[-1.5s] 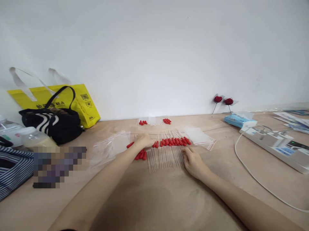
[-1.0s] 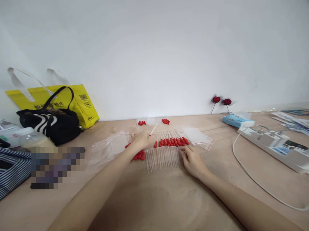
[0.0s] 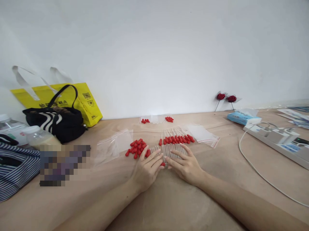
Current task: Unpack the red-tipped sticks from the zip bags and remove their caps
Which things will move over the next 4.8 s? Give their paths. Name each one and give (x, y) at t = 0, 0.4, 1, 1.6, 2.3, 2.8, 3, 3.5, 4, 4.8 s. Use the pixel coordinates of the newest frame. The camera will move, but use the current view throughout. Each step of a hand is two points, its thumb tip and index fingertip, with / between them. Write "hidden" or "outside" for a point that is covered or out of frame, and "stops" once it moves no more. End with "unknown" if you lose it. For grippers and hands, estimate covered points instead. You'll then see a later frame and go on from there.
red rubber cap: (162, 164) (163, 168) (148, 154) hidden hidden hidden hidden hidden hidden hidden
clear glass stick: (168, 164) (168, 168) (173, 158) (188, 151) hidden hidden hidden hidden hidden hidden
red rubber cap: (160, 142) (160, 142) (160, 142) (160, 142) (161, 141) (156, 144) (157, 159) (161, 166) (151, 162) (123, 143)
clear glass stick: (161, 135) (161, 135) (161, 135) (161, 135) (162, 134) (162, 137) (168, 156) (167, 166) (177, 151) (174, 154)
left hand: (162, 164)/(166, 160) (162, 168)/(163, 169) (145, 155)/(148, 153) (129, 145)/(127, 147) (163, 139)/(158, 142) (156, 145)/(153, 147) (157, 159)/(153, 162) (161, 165)/(163, 166) (148, 162)/(152, 159) (130, 143)/(127, 144)
right hand: (171, 164)/(164, 160) (171, 167)/(167, 167) (180, 161)/(174, 155) (194, 150)/(188, 147) (190, 152)/(186, 152) (188, 148)/(186, 143) (178, 157)/(175, 147) (172, 166)/(166, 166) (183, 152)/(178, 150) (176, 155)/(171, 156)

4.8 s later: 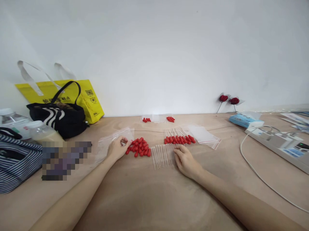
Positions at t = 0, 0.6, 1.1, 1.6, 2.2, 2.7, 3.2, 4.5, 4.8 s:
red rubber cap: (124, 141) (126, 135) (125, 141) stops
red rubber cap: (165, 141) (165, 141) hidden hidden (155, 154) (163, 164) (162, 167) hidden hidden
clear glass stick: hidden (166, 134) hidden hidden (165, 151) (168, 164) (167, 167) (178, 152) (178, 151)
red rubber cap: hidden (167, 140) hidden hidden (155, 140) (142, 131) stops
clear glass stick: hidden hidden hidden hidden (161, 134) (152, 130) stops
left hand: (131, 141)/(128, 142) (131, 134)/(130, 136) (169, 136)/(164, 140) (169, 138)/(165, 136) (155, 154)/(155, 155) (162, 165)/(163, 163) (159, 166)/(160, 169) (142, 133)/(140, 132) (144, 131)/(141, 132)
right hand: (176, 154)/(172, 155) (193, 144)/(191, 149) (187, 149)/(186, 148) (187, 150)/(185, 149) (186, 149)/(185, 141) (172, 164)/(167, 163) (172, 167)/(168, 167) (182, 154)/(175, 150) (181, 151)/(177, 150)

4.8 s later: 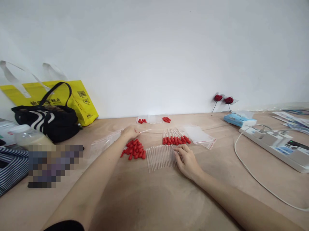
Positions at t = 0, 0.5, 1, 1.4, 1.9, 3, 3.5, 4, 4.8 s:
red rubber cap: (137, 133) (138, 130) (155, 167) (155, 169) (155, 174) (115, 149) (113, 151) hidden hidden
clear glass stick: (145, 131) (148, 127) (161, 170) (160, 173) (159, 175) (173, 155) hidden hidden hidden
red rubber cap: hidden hidden hidden hidden hidden (188, 141) (188, 140) (186, 137) (166, 167)
clear glass stick: hidden hidden hidden hidden hidden hidden (183, 134) (181, 133) (161, 166)
left hand: (139, 133)/(136, 134) (139, 132)/(140, 131) (153, 167)/(156, 168) (156, 168)/(158, 168) (153, 171)/(155, 174) (122, 146)/(121, 146) (121, 145)/(121, 148) (120, 146)/(120, 146) (159, 165)/(159, 166)
right hand: (177, 153)/(172, 152) (181, 148)/(178, 144) (166, 166)/(160, 162) (165, 169)/(160, 167) (166, 172)/(162, 171) (179, 153)/(173, 151) (187, 141)/(185, 140) (187, 136)/(187, 138) (168, 167)/(164, 163)

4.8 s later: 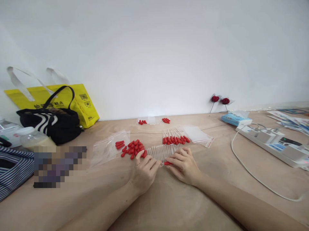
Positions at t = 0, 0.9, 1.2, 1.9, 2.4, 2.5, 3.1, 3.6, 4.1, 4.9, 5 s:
red rubber cap: (167, 164) (166, 168) (176, 155) (186, 149) stops
clear glass stick: (162, 164) (161, 169) (157, 164) (168, 151) (170, 152) hidden hidden hidden hidden hidden hidden
red rubber cap: hidden hidden (187, 139) (187, 139) (188, 138) (187, 138) (172, 160) (168, 164) (166, 168) (190, 144) (192, 145)
clear glass stick: hidden hidden hidden hidden (182, 132) (182, 132) (163, 162) (163, 164) (162, 169) (159, 146) (164, 145)
left hand: (160, 163)/(160, 164) (158, 167)/(158, 169) (152, 162)/(154, 164) (169, 148)/(167, 146) (168, 147)/(166, 144) (167, 145)/(165, 142) (157, 164)/(160, 158) (161, 165)/(163, 164) (163, 167)/(160, 168) (155, 147)/(159, 149) (158, 145)/(162, 147)
right hand: (169, 165)/(165, 161) (171, 168)/(168, 168) (180, 156)/(176, 154) (188, 141)/(188, 143) (186, 137)/(188, 141) (187, 137)/(188, 140) (176, 160)/(175, 161) (170, 165)/(167, 162) (172, 168)/(168, 168) (188, 145)/(188, 145) (189, 144)/(191, 146)

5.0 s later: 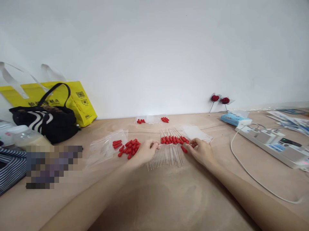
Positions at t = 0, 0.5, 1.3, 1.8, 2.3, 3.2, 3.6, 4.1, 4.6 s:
clear glass stick: (162, 145) (165, 152) hidden hidden hidden hidden hidden hidden hidden
red rubber cap: (163, 141) (163, 141) (164, 137) (154, 163) (158, 167) (127, 149) (116, 148) stops
clear glass stick: hidden (163, 132) (165, 132) (164, 158) (163, 167) (172, 148) (169, 147) (170, 154) hidden
clear glass stick: hidden hidden hidden hidden hidden (160, 133) (160, 133) (160, 133) (161, 141)
left hand: (156, 145)/(160, 147) (166, 147)/(163, 143) (166, 139)/(162, 144) (151, 165)/(152, 167) (158, 167)/(159, 166) (131, 152)/(136, 146) (121, 147)/(118, 146) (120, 144)/(118, 145) (170, 140)/(164, 141)
right hand: (187, 144)/(189, 146) (185, 144)/(187, 149) (188, 142)/(188, 148) (170, 162)/(167, 153) (168, 167)/(165, 165) (178, 153)/(171, 145) (174, 154)/(168, 150) (172, 149)/(168, 148) (187, 147)/(185, 146)

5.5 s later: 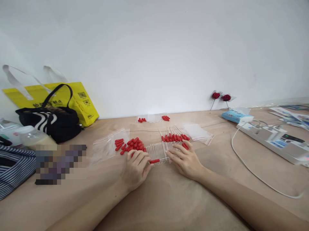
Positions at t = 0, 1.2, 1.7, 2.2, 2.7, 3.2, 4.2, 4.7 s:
red rubber cap: (154, 161) (157, 167) (120, 144) (119, 145) hidden hidden hidden hidden
clear glass stick: (165, 158) (162, 167) (171, 145) (172, 149) (169, 150) hidden hidden hidden
red-tipped glass stick: hidden hidden hidden (186, 137) (186, 137) (178, 137) (173, 153) (165, 162)
left hand: (152, 162)/(151, 163) (157, 165)/(156, 168) (127, 145)/(130, 142) (125, 143)/(124, 141) (134, 148)/(134, 146) (135, 150)/(136, 149) (159, 161)/(160, 151) (160, 162)/(161, 162)
right hand: (171, 159)/(166, 154) (167, 165)/(167, 165) (177, 152)/(172, 147) (174, 147)/(171, 148) (170, 149)/(170, 151) (174, 137)/(176, 139) (181, 154)/(177, 153) (168, 165)/(165, 161)

